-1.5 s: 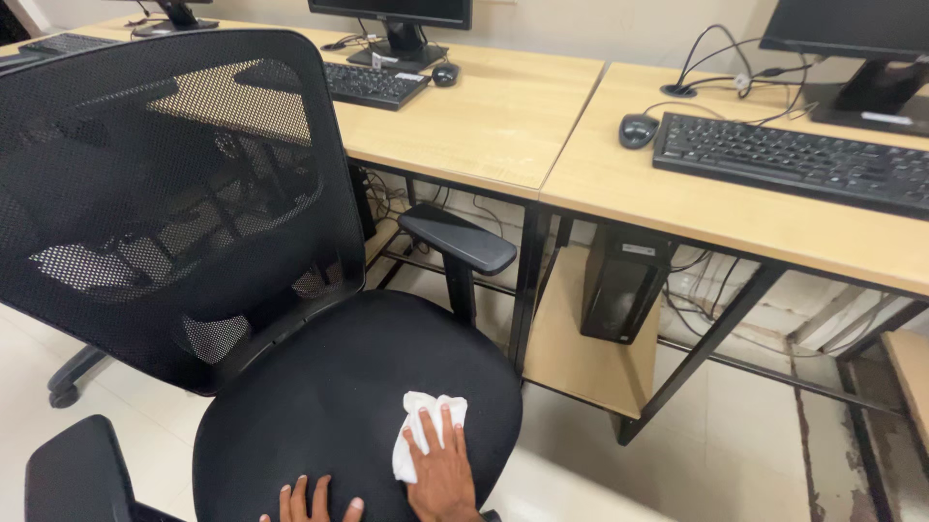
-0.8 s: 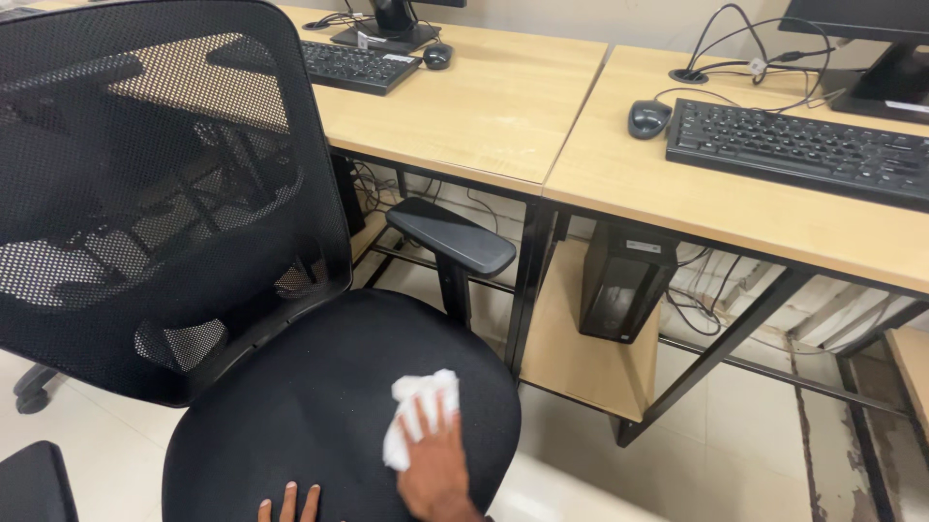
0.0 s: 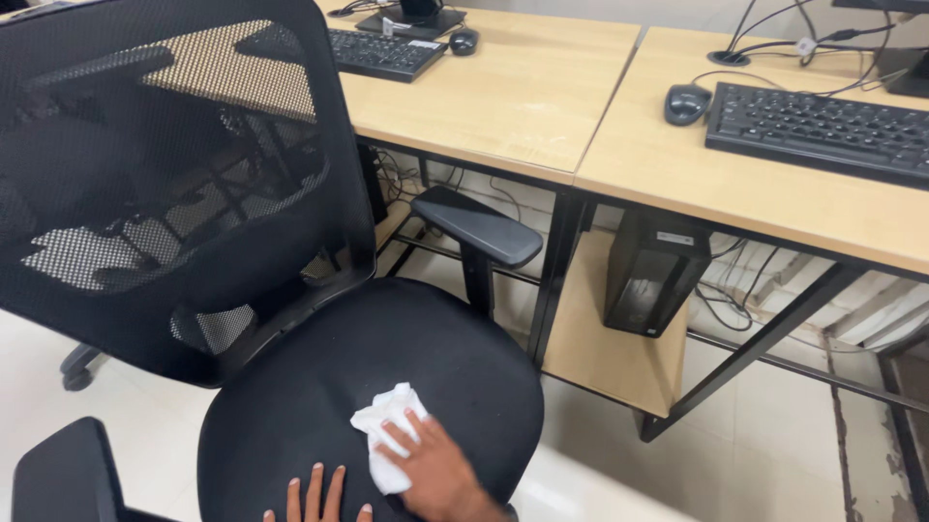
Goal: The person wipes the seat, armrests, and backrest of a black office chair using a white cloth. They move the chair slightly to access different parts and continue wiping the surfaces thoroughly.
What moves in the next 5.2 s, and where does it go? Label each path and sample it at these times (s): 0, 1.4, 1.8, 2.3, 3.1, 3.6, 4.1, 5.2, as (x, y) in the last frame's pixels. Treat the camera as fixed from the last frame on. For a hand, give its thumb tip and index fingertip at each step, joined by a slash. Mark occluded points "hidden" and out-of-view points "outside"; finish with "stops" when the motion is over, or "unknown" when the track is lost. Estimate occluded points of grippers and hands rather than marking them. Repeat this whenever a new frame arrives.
white cloth: (389, 426) (450, 354) (381, 415) (380, 399) (430, 340) (439, 371) (412, 379) (416, 289)
left hand: (359, 499)/(336, 465) (380, 481)/(346, 459) (384, 480)/(343, 443) (382, 477)/(339, 437) (365, 461)/(337, 424) (380, 420)/(363, 398) (371, 415)/(362, 400) (380, 417)/(359, 386)
right hand: (403, 483)/(379, 447) (455, 396)/(443, 366) (392, 473)/(372, 432) (371, 463)/(371, 420) (446, 383)/(436, 353) (456, 421)/(445, 386) (429, 418)/(426, 395) (421, 322)/(419, 304)

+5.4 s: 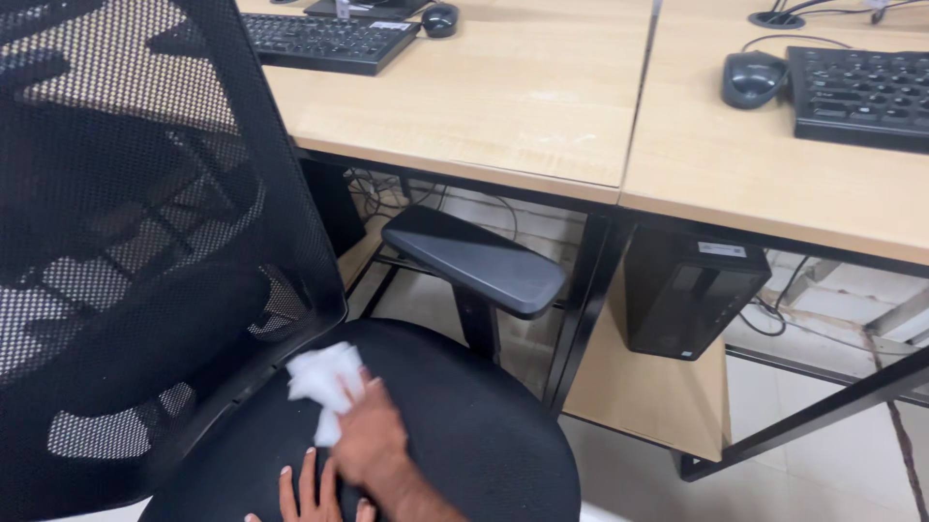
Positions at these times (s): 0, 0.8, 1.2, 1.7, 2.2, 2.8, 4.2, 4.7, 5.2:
white cloth: (325, 383) (344, 368) (281, 406) (275, 424) (292, 442) (283, 520) (481, 500) (458, 457) (390, 397)
black mesh office chair with rectangular armrests: (254, 384) (254, 384) (254, 384) (254, 384) (254, 384) (254, 384) (342, 502) (300, 477) (277, 419)
left hand: (366, 496)/(326, 464) (307, 496)/(267, 463) (340, 497)/(287, 457) (343, 516)/(275, 474) outside/(283, 490) outside outside outside (515, 459)/(490, 444)
right hand: (335, 428)/(347, 404) (356, 409)/(353, 375) (301, 445)/(290, 419) (308, 471)/(287, 441) (316, 491)/(299, 458) outside outside/(486, 516) (506, 500)/(469, 475) (423, 443)/(405, 416)

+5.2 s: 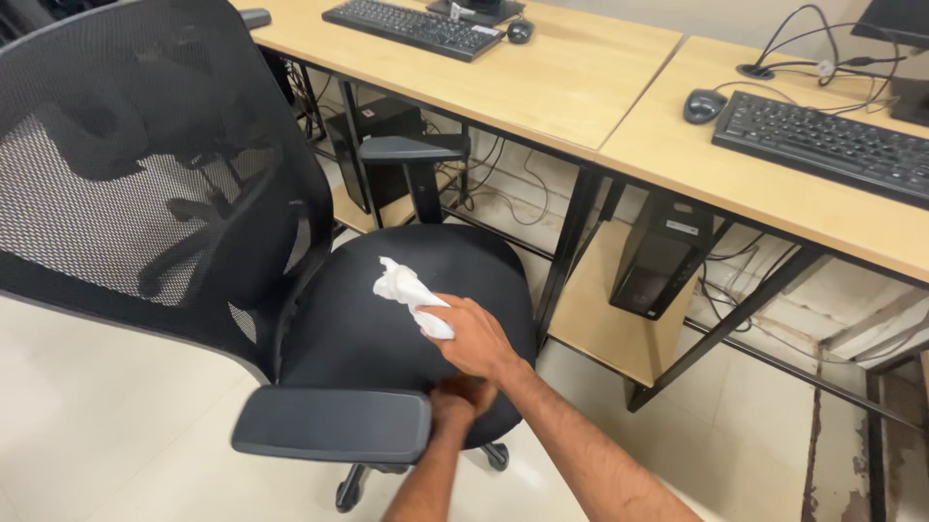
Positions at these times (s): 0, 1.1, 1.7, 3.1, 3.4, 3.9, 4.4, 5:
white cloth: (409, 294) (222, 480) (440, 435) (313, 509) (405, 442) (445, 399) (504, 375) (573, 383)
black mesh office chair with rectangular armrests: (312, 297) (225, 381) (299, 432) (382, 456) (420, 418) (428, 395) (467, 365) (518, 366)
left hand: (500, 383)/(480, 372) (15, 235)/outside (143, 366)/(115, 306) (175, 454)/(235, 372) (272, 414)/(314, 340) (333, 378)/(323, 335) (385, 358)/(380, 319) (435, 366)/(437, 320)
right hand: (430, 336)/(419, 313) outside/(251, 499) (450, 501)/(442, 440) outside outside/(412, 469) (442, 465)/(449, 422) (498, 428)/(509, 400) (568, 438)/(579, 406)

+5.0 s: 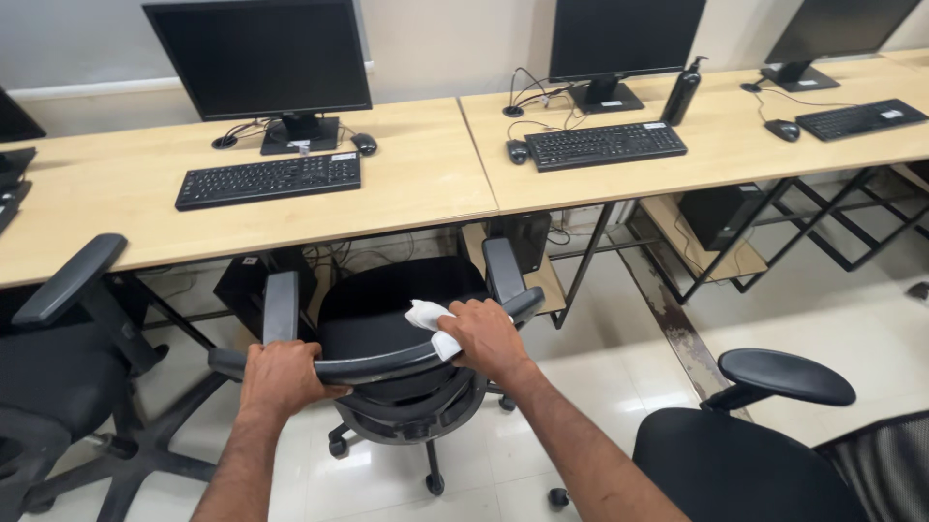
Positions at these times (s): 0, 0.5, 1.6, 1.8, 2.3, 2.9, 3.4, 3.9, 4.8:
white cloth: (433, 323) (387, 297) (781, 342) (928, 386) outside outside outside outside outside
black mesh office chair with rectangular armrests: (396, 348) (354, 336) (530, 364) stops
black mesh office chair with oval armrests: (777, 464) (777, 464) (777, 464) (777, 464) (777, 464) outside outside outside (873, 514)
left hand: (346, 399)/(318, 372) (346, 384)/(324, 340) (710, 409)/(699, 363) (811, 488)/(799, 431) outside outside outside outside outside
right hand: (455, 354)/(446, 331) (408, 362)/(396, 312) (788, 390)/(783, 354) (927, 443)/(927, 401) outside outside outside outside outside

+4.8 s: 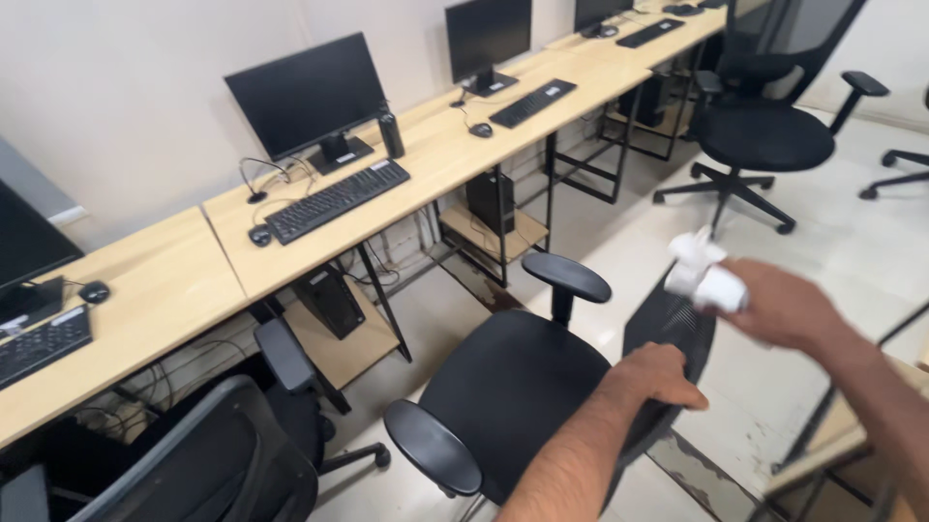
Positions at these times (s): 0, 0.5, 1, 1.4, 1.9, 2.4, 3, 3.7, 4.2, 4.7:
white cloth: (703, 273) (665, 281) (616, 293) (587, 281) (527, 283) (480, 277) (467, 278) (419, 323) (419, 330) (435, 335)
black mesh office chair with oval armrests: (581, 391) (569, 362) (539, 359) (517, 351) (469, 355) (442, 350) (430, 355) (389, 393) (385, 404) (385, 414)
left hand: (696, 406)/(677, 371) (684, 386)/(667, 351) (613, 394)/(604, 366) (539, 390)/(534, 384) (464, 371)/(462, 362) (417, 353)/(402, 354) (414, 358)/(393, 362) (359, 410)/(326, 418) (366, 423)/(332, 433) (387, 439)/(357, 453)
right hand: (705, 310)/(713, 278) (670, 306)/(666, 274) (638, 311)/(615, 283) (609, 296)/(586, 273) (539, 299)/(530, 275) (488, 303)/(491, 276) (475, 297)/(482, 276) (425, 339)/(434, 320) (425, 347)/(433, 326) (444, 357)/(438, 328)

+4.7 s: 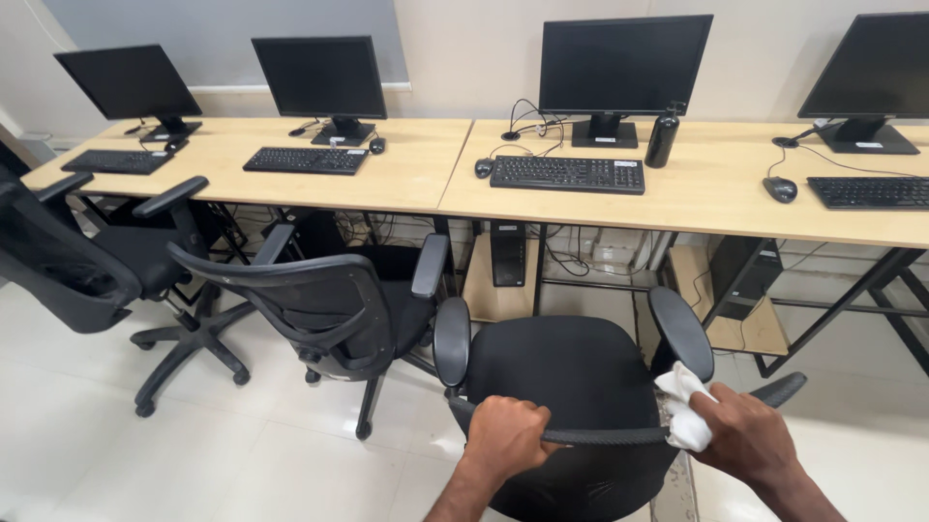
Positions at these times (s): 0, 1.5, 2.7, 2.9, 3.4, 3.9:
white cloth: (684, 405) (685, 492) (676, 368) (673, 354) (652, 345) (660, 344)
black mesh office chair with oval armrests: (573, 413) (582, 449) (587, 389) (576, 382) (577, 375) (583, 377)
left hand: (564, 446)/(533, 429) (519, 500)/(510, 483) (546, 379)/(535, 371) (551, 376)/(536, 366) (558, 381)/(520, 357) (560, 380)/(533, 362)
right hand: (674, 432)/(695, 402) (710, 484)/(711, 482) (650, 390)/(688, 359) (645, 376)/(683, 345) (630, 375)/(664, 339) (657, 370)/(673, 346)

